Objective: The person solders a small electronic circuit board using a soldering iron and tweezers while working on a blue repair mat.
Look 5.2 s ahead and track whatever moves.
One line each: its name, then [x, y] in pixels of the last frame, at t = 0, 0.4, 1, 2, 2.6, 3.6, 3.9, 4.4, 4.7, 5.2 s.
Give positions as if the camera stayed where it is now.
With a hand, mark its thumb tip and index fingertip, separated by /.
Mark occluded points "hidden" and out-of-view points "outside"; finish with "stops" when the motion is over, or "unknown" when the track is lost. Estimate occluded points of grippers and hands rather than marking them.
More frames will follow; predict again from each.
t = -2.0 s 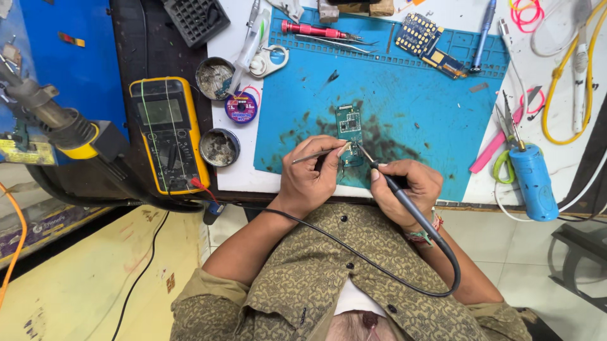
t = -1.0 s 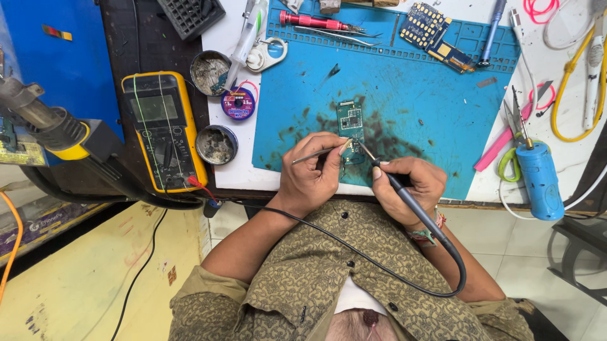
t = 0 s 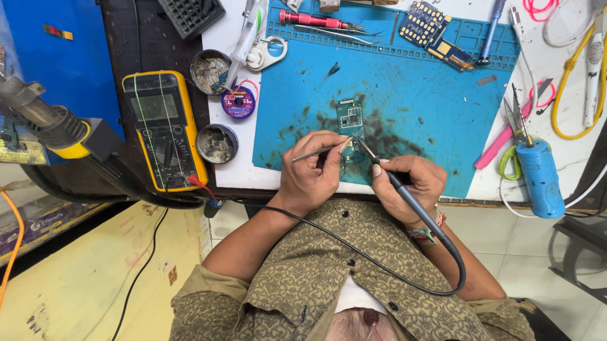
dark-handled soldering iron: [399, 188] [399, 188] [400, 188] [379, 151] [401, 175] [400, 168] stops
thin metal tweezers: [322, 151] [322, 151] [322, 151] [305, 153] [300, 137] [323, 132] stops
small green circuit board: [351, 131] [351, 131] [351, 131] [343, 126] [347, 115] stops
left hand: [342, 145]/[342, 139] [342, 145]/[341, 139] [342, 145]/[343, 141] [327, 145]/[325, 137] [326, 129]/[321, 120] [342, 126]/[338, 121] stops
right hand: [378, 167]/[385, 163] [378, 166]/[385, 162] [381, 166]/[388, 162] [369, 140]/[371, 118] [379, 150]/[386, 130] [377, 142]/[384, 138] stops

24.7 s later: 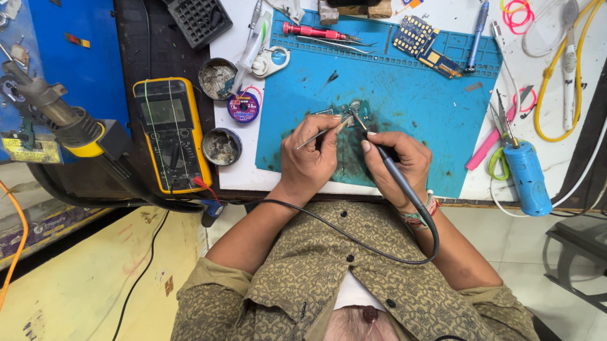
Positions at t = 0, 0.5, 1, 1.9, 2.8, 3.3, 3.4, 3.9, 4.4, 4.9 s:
thin metal tweezers: [321, 133] [321, 134] [321, 134] [315, 136] [300, 147] [297, 145] [292, 136] [304, 134] stops
small green circuit board: [340, 114] [340, 114] [340, 114] [340, 114] [349, 122] [342, 125] stops
left hand: [338, 126]/[332, 122] [338, 127]/[333, 123] [338, 127]/[333, 122] [335, 129]/[330, 123] [328, 144]/[324, 137] [323, 139]/[320, 133] [316, 130]/[314, 124] [325, 126]/[319, 123] stops
right hand: [368, 143]/[374, 137] [368, 144]/[374, 137] [367, 143]/[373, 137] [372, 143]/[377, 133] [363, 151]/[380, 120] [369, 149]/[373, 127] [371, 150]/[371, 129] [365, 147]/[370, 139] [361, 149]/[365, 140] [360, 149]/[363, 142]

